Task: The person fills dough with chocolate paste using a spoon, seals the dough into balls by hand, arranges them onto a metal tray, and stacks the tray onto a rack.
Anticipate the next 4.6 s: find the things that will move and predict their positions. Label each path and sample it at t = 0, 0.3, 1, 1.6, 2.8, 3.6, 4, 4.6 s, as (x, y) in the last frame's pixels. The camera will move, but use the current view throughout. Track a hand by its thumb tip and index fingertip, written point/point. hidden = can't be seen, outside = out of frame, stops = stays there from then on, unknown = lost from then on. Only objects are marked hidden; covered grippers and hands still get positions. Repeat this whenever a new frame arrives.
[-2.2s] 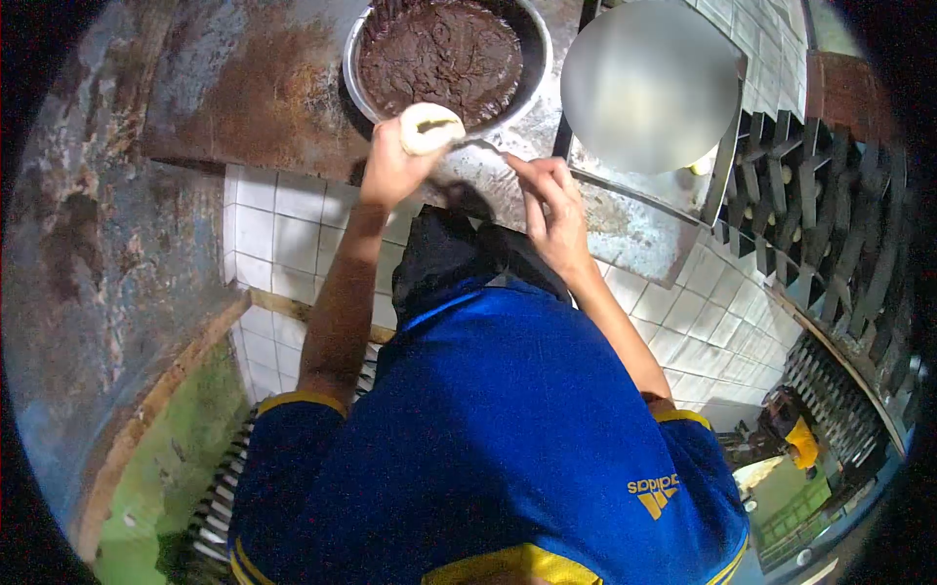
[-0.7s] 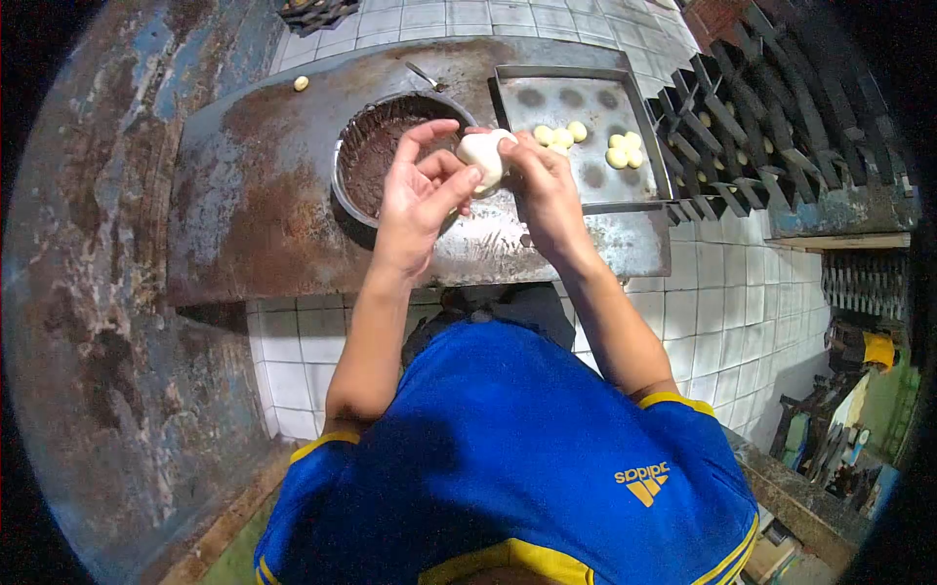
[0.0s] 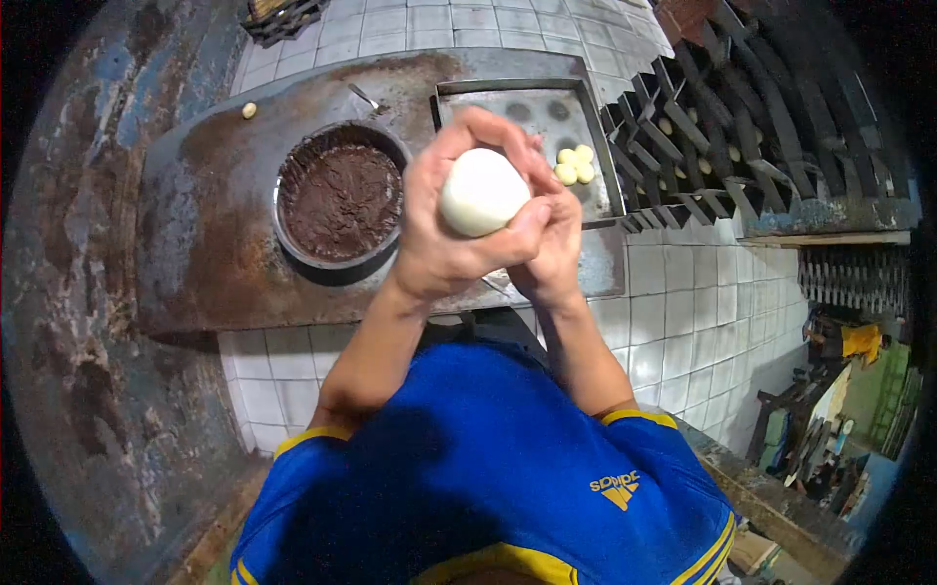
metal spoon: (495, 285) (495, 285) (495, 285) (495, 285) (495, 285) (362, 236) (331, 249) (394, 255)
pale dough ball: (483, 193) (482, 169) (491, 192) (495, 203) stops
pale dough ball: (521, 148) (521, 148) (521, 148) (521, 149) (387, 234) (282, 293) (287, 271) (306, 254)
left hand: (549, 216)/(531, 161) (548, 152)/(513, 101) (465, 244)/(429, 216) (469, 262)/(441, 250) (409, 244)/(402, 219) (294, 294)/(280, 285) (302, 275)/(292, 265) (324, 257)/(319, 246)
right hand: (510, 209)/(509, 145) (539, 198)/(529, 166) (490, 212)/(475, 192) (525, 157)/(519, 146) (435, 215)/(449, 233) (374, 228)/(370, 229) (340, 239)/(334, 242) (405, 269)/(402, 262)

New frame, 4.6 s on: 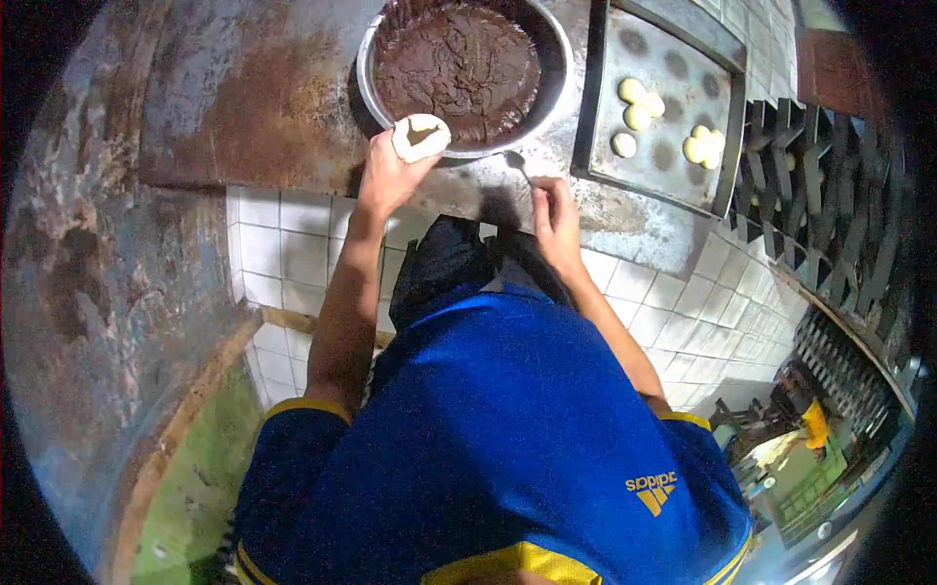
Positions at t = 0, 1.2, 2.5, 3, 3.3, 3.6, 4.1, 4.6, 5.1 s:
metal spoon: (521, 168) (556, 217) stops
pale dough ball: (420, 137) (725, 178) (741, 180) (665, 161) stops
pale dough ball: (637, 117) (637, 117) (637, 117) (637, 117) (637, 117) (637, 117) (644, 126) (619, 123) (538, 161)
left hand: (444, 148)/(436, 130) (749, 189)/(742, 167) (763, 195)/(774, 158) (669, 182)/(660, 134) (605, 211)/(591, 169) (609, 230)/(588, 194) (638, 135)/(627, 130) (619, 75)/(635, 83) (558, 173)/(543, 120)
right hand: (537, 196)/(535, 185) (757, 190)/(746, 167) (784, 230)/(789, 186) (675, 173)/(672, 153) (663, 180)/(663, 143) (672, 145)/(668, 128) (667, 135)/(656, 129) (661, 86)/(637, 97) (563, 109)/(552, 124)

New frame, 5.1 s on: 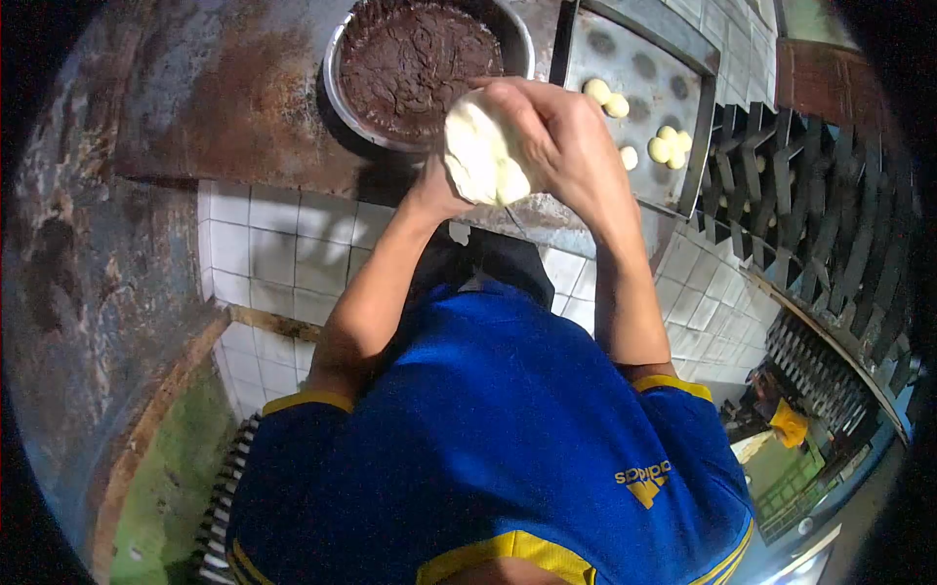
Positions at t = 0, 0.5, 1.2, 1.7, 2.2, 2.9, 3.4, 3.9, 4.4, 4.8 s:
metal spoon: (514, 218) (499, 206) (436, 120) (410, 131) (370, 127) (472, 180) (511, 204) stops
pale dough ball: (486, 151) (347, 155) (315, 165) (327, 159) (355, 136) (438, 148) (412, 135) (414, 132) (481, 109) (634, 93)
left hand: (504, 162)/(491, 110) (364, 160)/(351, 139) (339, 164)/(326, 145) (355, 161)/(339, 139) (379, 138)/(364, 111) (460, 162)/(453, 130) (424, 145)/(434, 126) (411, 137)/(423, 109) (467, 89)/(477, 73) (719, 126)/(720, 95)
right hand: (500, 94)/(494, 111) (503, 209)/(503, 191) (460, 116)/(447, 110) (433, 129)/(421, 129) (423, 164)/(387, 137) (431, 195)/(433, 101) (430, 159)/(425, 117) (432, 137)/(425, 109) (505, 102)/(497, 85) (648, 123)/(651, 86)

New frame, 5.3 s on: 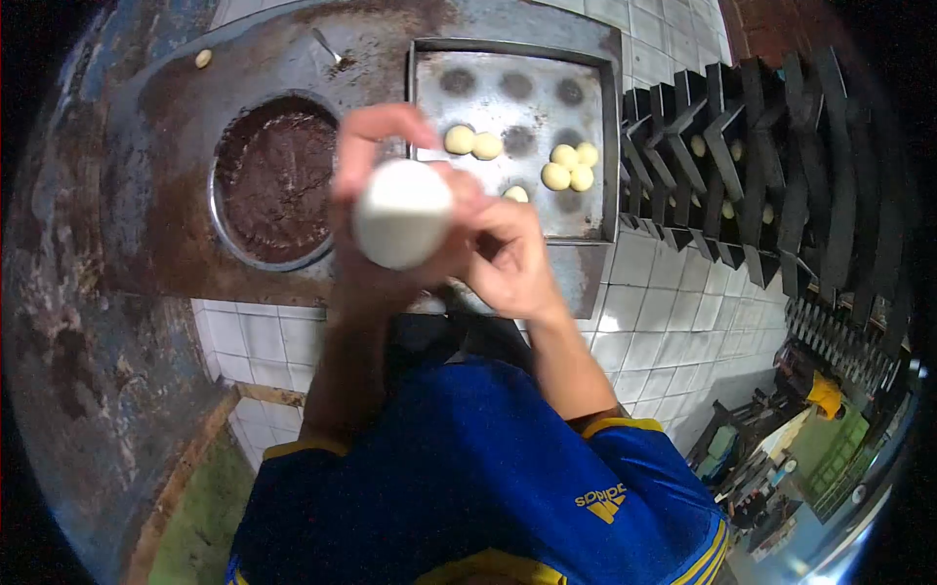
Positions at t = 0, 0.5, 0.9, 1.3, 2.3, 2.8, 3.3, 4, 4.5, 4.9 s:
metal spoon: (387, 290) (387, 290) (387, 290) (387, 290) (387, 290) (387, 290) (296, 248) (311, 243) (318, 232) (247, 271)
pale dough ball: (401, 214) (535, 139) (513, 144) (524, 139) stops
pale dough ball: (486, 145) (486, 145) (486, 145) (479, 144) (272, 233) (274, 273) (229, 292) (226, 290) (223, 290) (232, 285)
left hand: (470, 218)/(437, 146) (532, 148)/(533, 106) (466, 184)/(455, 139) (474, 171)/(470, 133) (194, 227)/(228, 224) (268, 292)/(261, 266) (228, 308)/(221, 289) (227, 302)/(219, 283) (227, 295)/(222, 283) (230, 293)/(224, 281)
right hand: (432, 245)/(434, 217) (536, 147)/(534, 124) (514, 155)/(515, 119) (485, 150)/(486, 136) (237, 202)/(247, 207) (332, 259)/(355, 260) (311, 260)/(296, 246) (305, 238)/(305, 234) (312, 239)/(307, 224) (226, 292)/(214, 285)

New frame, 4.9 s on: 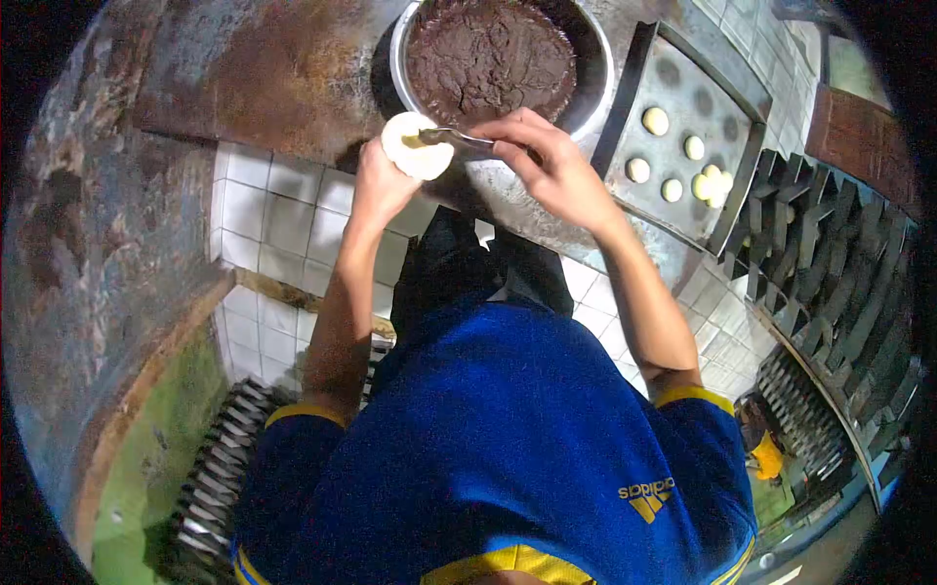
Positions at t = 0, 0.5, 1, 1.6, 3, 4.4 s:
metal spoon: (455, 137) (516, 180) (538, 208) (557, 233) stops
pale dough ball: (416, 145) (424, 121) (523, 189) (533, 188) (791, 218) (678, 74)
left hand: (440, 154)/(429, 135) (452, 137)/(448, 127) (535, 206)/(536, 179) (542, 195)/(552, 163) (829, 259)/(836, 236) (687, 150)/(683, 95)
right hand: (502, 154)/(479, 134) (535, 216)/(535, 196) (523, 240)/(548, 149) (568, 230)/(562, 166) (799, 232)/(801, 200) (682, 81)/(685, 63)

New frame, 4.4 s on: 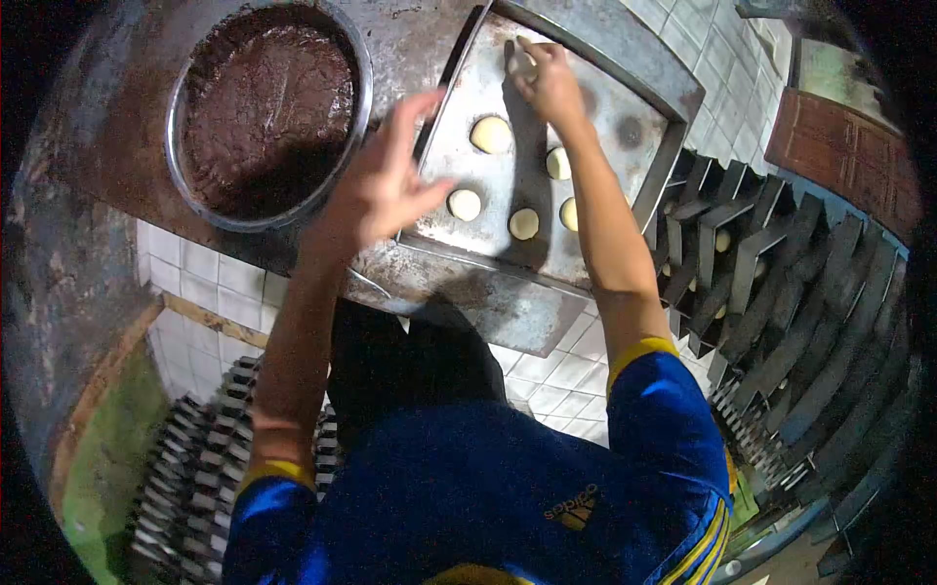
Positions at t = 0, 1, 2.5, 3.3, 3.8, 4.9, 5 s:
metal spoon: (369, 282) (369, 282) (352, 282) (308, 188) (299, 189) (180, 244) (212, 247)
pale dough ball: (490, 135) (409, 194) (163, 241) (130, 263) (139, 260) (145, 255) (152, 239)
left hand: (444, 189)/(432, 101) (338, 181)/(368, 163) (173, 269)/(151, 238) (140, 271)/(131, 255) (148, 274)/(137, 257) (143, 279)/(137, 261) (147, 258)/(150, 240)
right hand: (518, 74)/(527, 47) (407, 214)/(409, 188) (341, 294)/(345, 279) (301, 175)/(306, 161) (293, 190)/(297, 175) (190, 328)/(139, 301) (214, 326)/(177, 300)

